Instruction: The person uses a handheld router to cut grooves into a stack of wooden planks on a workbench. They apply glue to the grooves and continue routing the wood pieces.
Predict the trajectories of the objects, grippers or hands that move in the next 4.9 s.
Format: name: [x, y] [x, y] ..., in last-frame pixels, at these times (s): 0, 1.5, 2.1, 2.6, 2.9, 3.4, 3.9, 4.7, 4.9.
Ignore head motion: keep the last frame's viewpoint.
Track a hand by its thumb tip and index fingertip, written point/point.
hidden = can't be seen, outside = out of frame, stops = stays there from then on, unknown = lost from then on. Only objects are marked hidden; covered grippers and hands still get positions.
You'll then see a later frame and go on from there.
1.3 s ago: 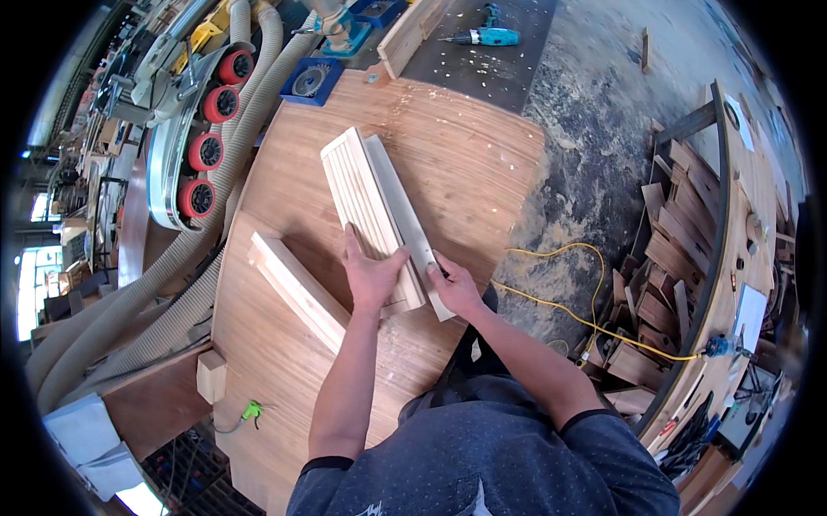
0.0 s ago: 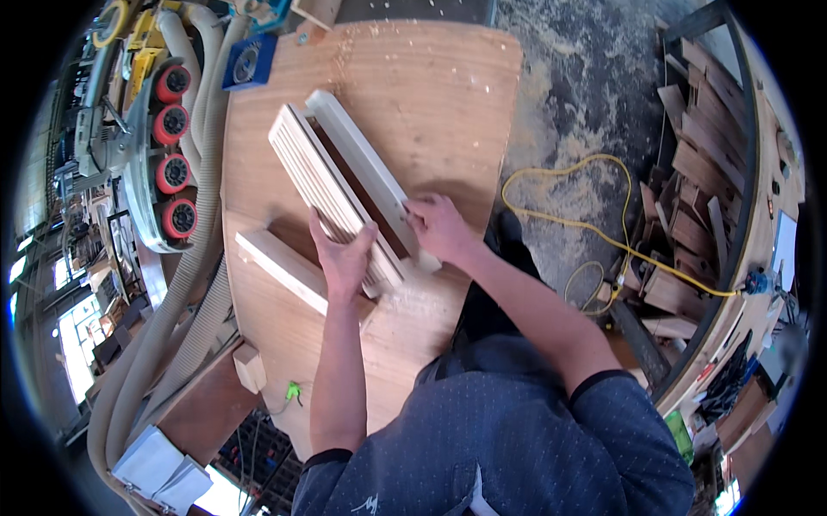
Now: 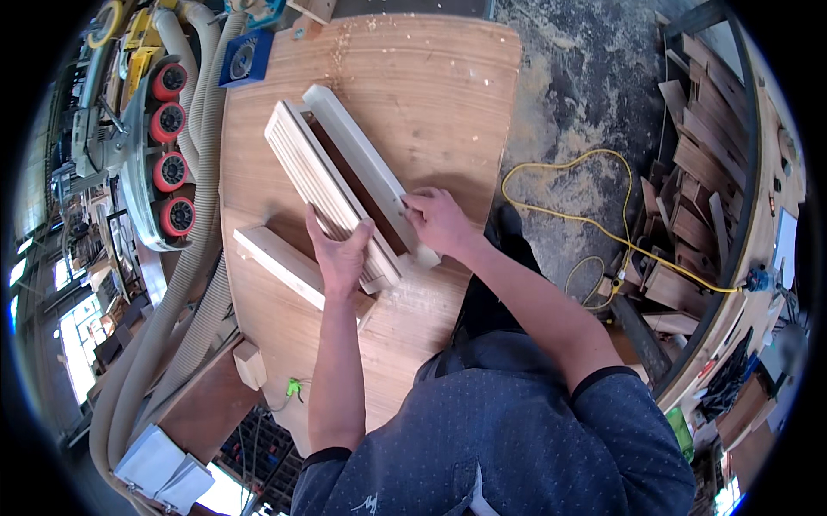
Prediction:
fluted curved wooden panel assembly: [349, 191] [339, 194] [355, 178] [366, 177] [361, 172] [341, 177] [336, 182] stops
left hand: [369, 221]/[315, 205] [376, 205]/[348, 189] [374, 205]/[349, 191] [364, 209]/[344, 192] [370, 209]/[346, 191] [382, 204]/[350, 194] [387, 195]/[350, 197] [393, 198]/[353, 195] [396, 199]/[353, 198]
right hand: [410, 211]/[403, 198] [411, 197]/[400, 164] [423, 187]/[411, 163] [405, 198]/[396, 176] [397, 194]/[394, 172] [372, 186]/[383, 153] [380, 173]/[384, 148] [330, 122]/[342, 127] [330, 116]/[341, 128]

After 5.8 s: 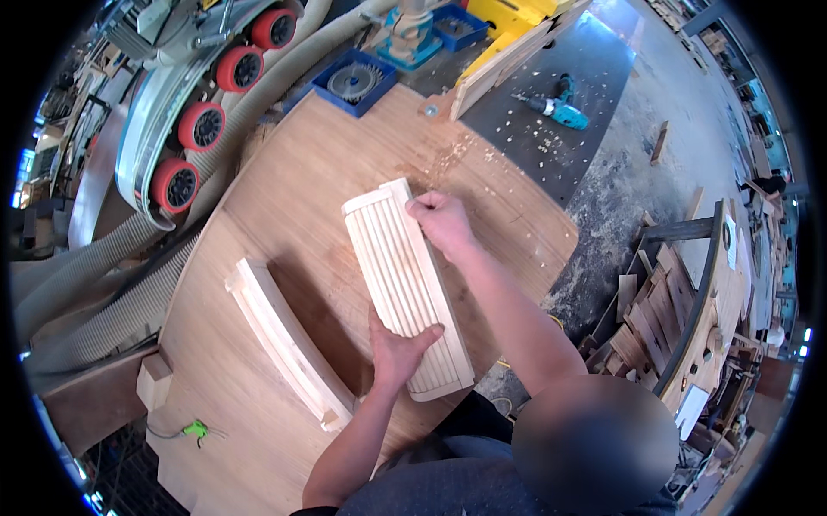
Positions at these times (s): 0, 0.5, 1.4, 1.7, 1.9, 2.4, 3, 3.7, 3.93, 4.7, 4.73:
fluted curved wooden panel assembly: [406, 286] [404, 287] [390, 276] [419, 296] stops
small white glue bottle: hidden hidden hidden hidden hidden hidden hidden [713, 339] [716, 334] [728, 332] [724, 325]
left hand: [440, 328]/[385, 298] [419, 322]/[381, 295] [404, 293]/[381, 281] [461, 317]/[437, 290] [566, 367]/[568, 348] [542, 396]/[539, 376] [490, 389]/[481, 373] [556, 383]/[543, 371] [550, 385]/[535, 374] stops
right hand: [409, 203]/[410, 209] [408, 249]/[406, 240] [545, 408]/[541, 404] [600, 425]/[596, 421] [615, 443]/[612, 440] [603, 422]/[599, 419] [691, 371]/[690, 369] [713, 342]/[713, 342] [718, 337]/[719, 337] [731, 330]/[731, 330] [731, 330]/[731, 330]

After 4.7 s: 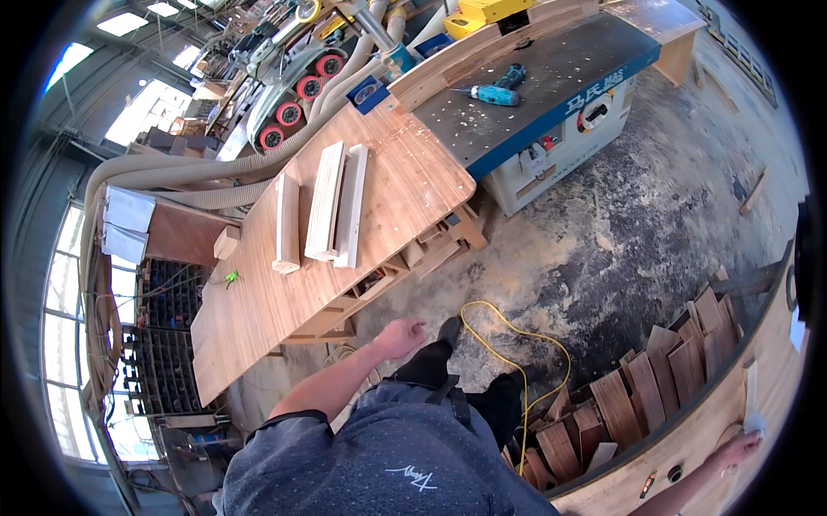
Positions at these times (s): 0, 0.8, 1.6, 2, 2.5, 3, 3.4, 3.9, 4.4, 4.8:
small white glue bottle: [753, 423] [391, 183] [361, 171] [362, 169] [362, 168] [360, 168] [359, 169] [360, 174] [358, 181] [358, 186]
left hand: [424, 337]/[422, 323] [347, 187]/[330, 174] [346, 158]/[354, 155] [346, 158]/[351, 152] stops
right hand: [759, 433]/[760, 436] [389, 182]/[394, 179] [354, 167]/[363, 173] stops

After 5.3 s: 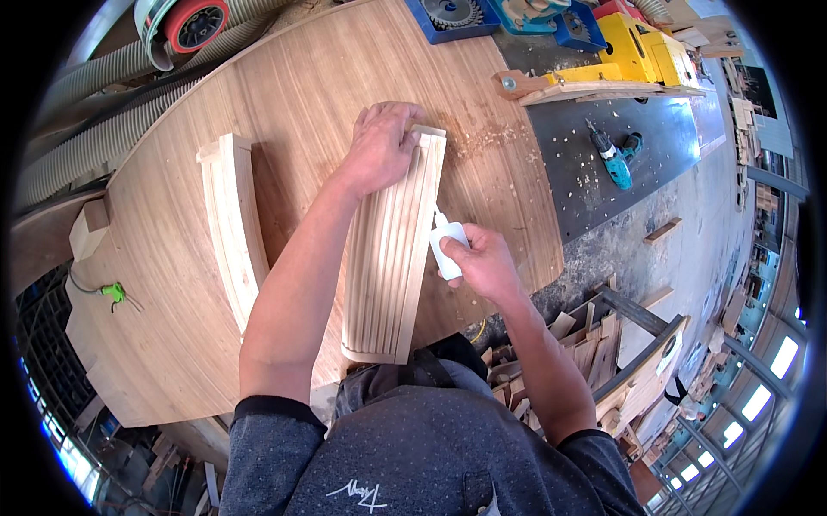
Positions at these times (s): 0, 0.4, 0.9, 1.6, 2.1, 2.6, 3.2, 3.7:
small white glue bottle: [448, 249] [451, 218] [451, 195] [452, 190] [473, 205] [470, 201] [472, 188] [489, 176]
left hand: [413, 133]/[419, 114] [413, 135]/[419, 115] [412, 136]/[419, 115] [410, 137]/[419, 115] [448, 166]/[407, 128] [436, 156]/[406, 135] stops
right hand: [443, 241]/[439, 242] [444, 207]/[439, 212] [445, 184]/[441, 190] [445, 179]/[441, 185] [465, 205]/[468, 195] [463, 202]/[465, 193] [466, 188]/[469, 180] [479, 179]/[485, 170]

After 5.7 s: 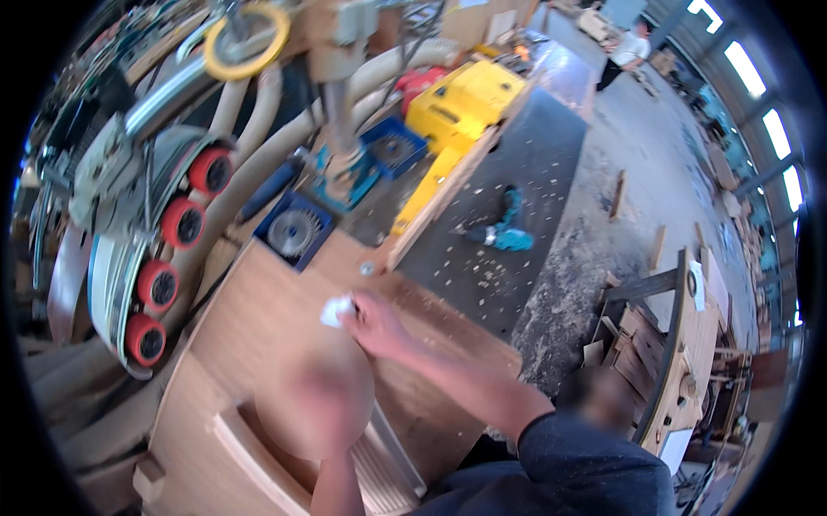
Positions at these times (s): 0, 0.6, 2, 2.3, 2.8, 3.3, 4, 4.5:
fluted curved wooden panel assembly: [375, 451] [354, 449] [303, 434] [315, 442] [315, 425] [312, 389] [308, 373] [350, 448]
small white glue bottle: [337, 311] [526, 376] hidden hidden hidden hidden hidden hidden
left hand: [347, 373]/[327, 368] [326, 364]/[307, 361] [294, 357]/[289, 356] [307, 358]/[291, 359] [307, 348]/[299, 344] [316, 324]/[295, 321] [314, 321]/[297, 317] [432, 463]/[422, 451]
right hand: [344, 311]/[351, 304] [521, 378]/[528, 373] [467, 377]/[456, 377] [460, 382]/[448, 382] [468, 421]/[468, 413] [474, 495]/[475, 485] [553, 502]/[554, 497] [629, 483]/[627, 494]

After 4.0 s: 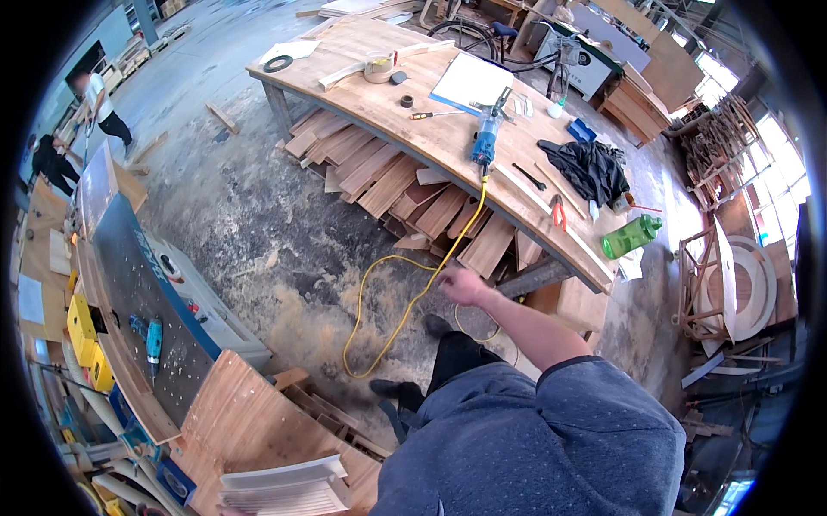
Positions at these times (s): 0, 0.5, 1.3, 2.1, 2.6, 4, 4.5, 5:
blue handheld router with yellow cord: [486, 139] [474, 148] [436, 173] [341, 460] [323, 506] [287, 483] [278, 479] [275, 477]
left hand: [217, 489]/[222, 495] [295, 456]/[287, 458] [414, 268]/[391, 274] [338, 474]/[353, 439] outside/[350, 486] [341, 469]/[306, 495] stops
right hand: [442, 286]/[440, 280] [483, 150]/[505, 149] [429, 167]/[418, 180] [310, 417]/[283, 422] [330, 481]/[293, 486] [330, 490]/[291, 479] [326, 482]/[286, 478] [324, 476]/[290, 476]

